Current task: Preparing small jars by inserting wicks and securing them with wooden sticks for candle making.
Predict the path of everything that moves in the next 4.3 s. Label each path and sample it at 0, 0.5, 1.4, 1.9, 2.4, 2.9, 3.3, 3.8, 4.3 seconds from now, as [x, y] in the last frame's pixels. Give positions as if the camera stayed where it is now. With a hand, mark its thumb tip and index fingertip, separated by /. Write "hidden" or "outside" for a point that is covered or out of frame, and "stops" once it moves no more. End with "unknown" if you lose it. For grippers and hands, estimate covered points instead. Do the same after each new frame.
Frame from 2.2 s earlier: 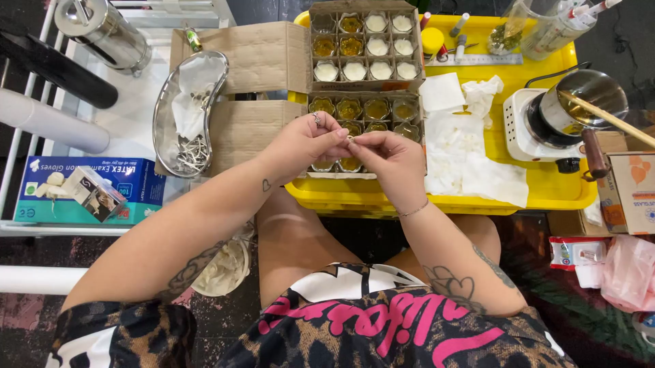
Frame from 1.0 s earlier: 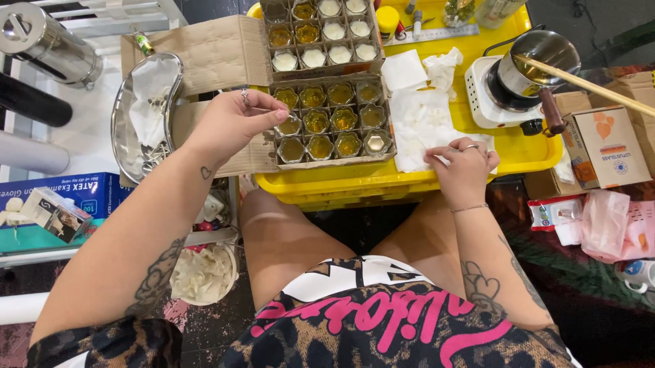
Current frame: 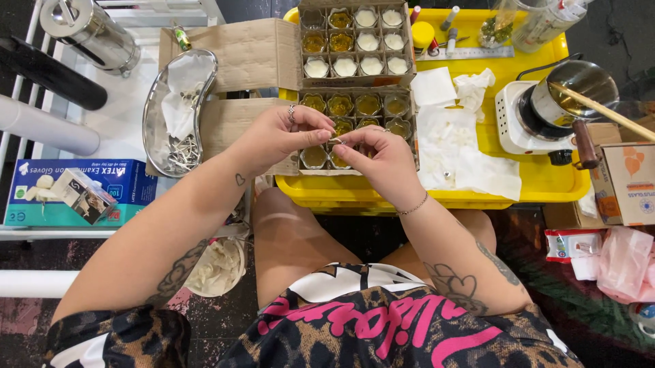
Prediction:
left hand: [324, 134]/[329, 130] [319, 131]/[320, 127] [323, 137]/[321, 131] [324, 136]/[322, 132] [325, 137]/[327, 127] [326, 136]/[325, 133] [329, 140]/[329, 133] [329, 151]/[328, 143] [328, 148]/[324, 139]
right hand: [339, 152]/[341, 145] [334, 150]/[338, 141] [329, 160]/[333, 149] [330, 158]/[337, 147] [334, 157]/[340, 150] [331, 165]/[331, 156] [336, 158]/[338, 148] [331, 163]/[335, 154] [333, 162]/[337, 156]

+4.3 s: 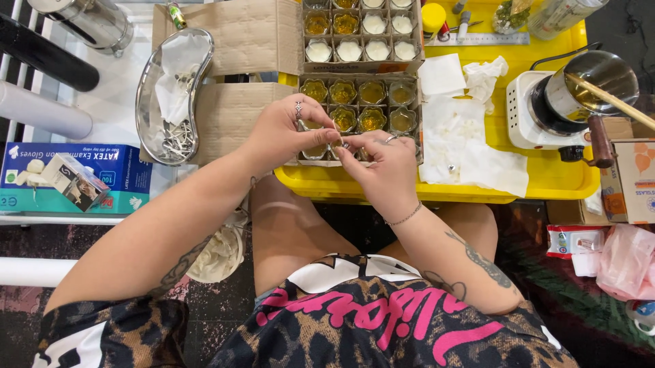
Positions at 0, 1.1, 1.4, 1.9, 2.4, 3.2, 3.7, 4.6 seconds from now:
short white wick with metal tab: [340, 140] [340, 140] [340, 138] [342, 141] [306, 83] [309, 121] [308, 106] [313, 119]
wooden chopstick: [613, 101] [613, 101] [613, 101] [613, 101] [613, 101] [613, 101] [613, 101] [644, 121]
wooden chopstick: [615, 100] [615, 100] [615, 100] [615, 100] [615, 100] [615, 100] [615, 100] [648, 121]
left hand: [334, 138]/[330, 128] [329, 129]/[329, 126] [327, 130]/[329, 126] [330, 133]/[331, 127] [293, 80]/[292, 74] [306, 115]/[301, 112] [302, 105]/[297, 100] [306, 116]/[301, 115]
right hand: [339, 153]/[344, 147] [339, 151]/[344, 145] [341, 151]/[346, 143] [342, 152]/[348, 146] [401, 162]/[413, 142] [437, 164]/[448, 156] [497, 180]/[496, 183] outside

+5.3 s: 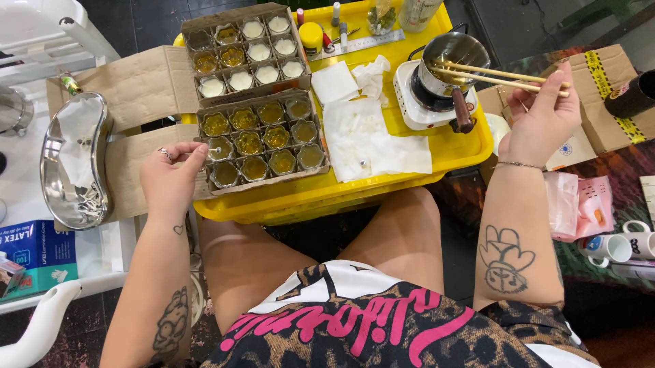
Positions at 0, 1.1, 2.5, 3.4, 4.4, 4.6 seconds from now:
wooden chopstick: [501, 81] [521, 79] [204, 154] [190, 156] [199, 158] [214, 147]
wooden chopstick: [506, 74] [505, 75] [412, 81] stops
right hand: [559, 74]/[560, 61] [593, 99]/[596, 81] [235, 144]/[231, 139] [220, 146]/[211, 137] [226, 147]/[220, 139] [243, 133]/[236, 127]

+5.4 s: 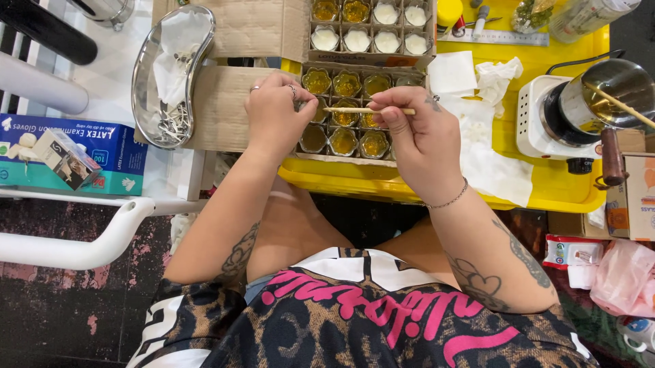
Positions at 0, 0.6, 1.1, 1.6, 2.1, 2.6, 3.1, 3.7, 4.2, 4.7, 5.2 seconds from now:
left hand: [313, 102]/[309, 101] [312, 104]/[310, 103] [314, 104]/[311, 101] [312, 104]/[310, 102] [312, 97]/[307, 100] [304, 93]/[297, 95] [296, 100]/[289, 101] [301, 106]/[294, 104] stops

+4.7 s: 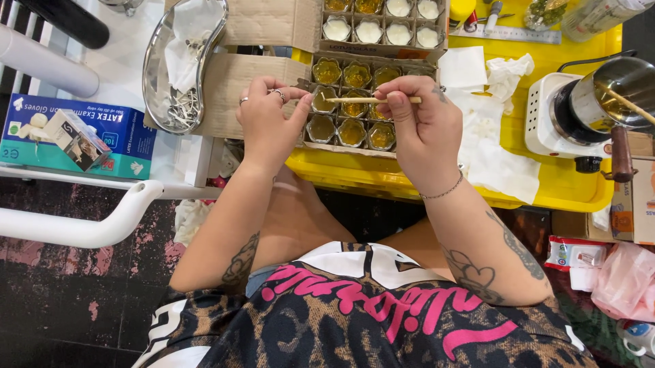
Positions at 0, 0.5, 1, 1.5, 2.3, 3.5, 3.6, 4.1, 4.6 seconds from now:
short white wick with metal tab: hidden hidden hidden hidden hidden hidden hidden [501, 145] [501, 169]
wooden chopstick: [372, 100] [375, 101] [378, 103] [380, 106] [452, 100] [641, 181] [639, 179] [569, 154] [523, 143]
left hand: [310, 100]/[304, 97] [308, 100]/[303, 96] [309, 100]/[304, 98] [308, 100]/[303, 97] [294, 88]/[287, 81] [448, 154]/[449, 155] [451, 153]/[451, 154] [499, 149]/[497, 141] [498, 172]/[500, 168]
right hand: [393, 92]/[387, 92] [398, 93]/[391, 93] [403, 96]/[395, 95] [407, 99]/[399, 98] [541, 104]/[517, 101] outside outside [583, 198]/[569, 188] [486, 174]/[513, 163]

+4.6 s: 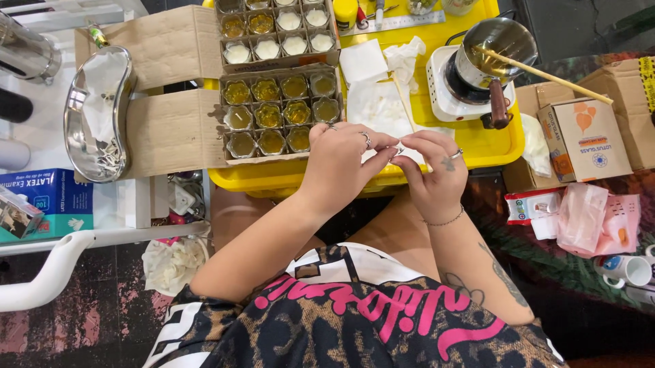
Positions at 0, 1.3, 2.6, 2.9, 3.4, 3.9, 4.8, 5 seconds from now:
short white wick with metal tab: [397, 149] [393, 153] [396, 156] [349, 149] [233, 146] hidden hidden hidden
wooden chopstick: [411, 121] [397, 121] [395, 124] [406, 128] [409, 129] [350, 145] [356, 150] [355, 150]
left hand: [391, 152]/[393, 148] [382, 157]/[380, 157] [375, 162]/[372, 156] [335, 157]/[331, 155] [225, 145]/[222, 144] [238, 142]/[237, 144] [238, 145]/[234, 148] [237, 145]/[232, 149]
right hand: [390, 157]/[407, 141] [390, 156]/[400, 145] [397, 156]/[404, 148] [412, 161]/[424, 144] [436, 164]/[442, 149] [380, 173]/[383, 159] [384, 175]/[385, 163] [384, 175]/[385, 164]

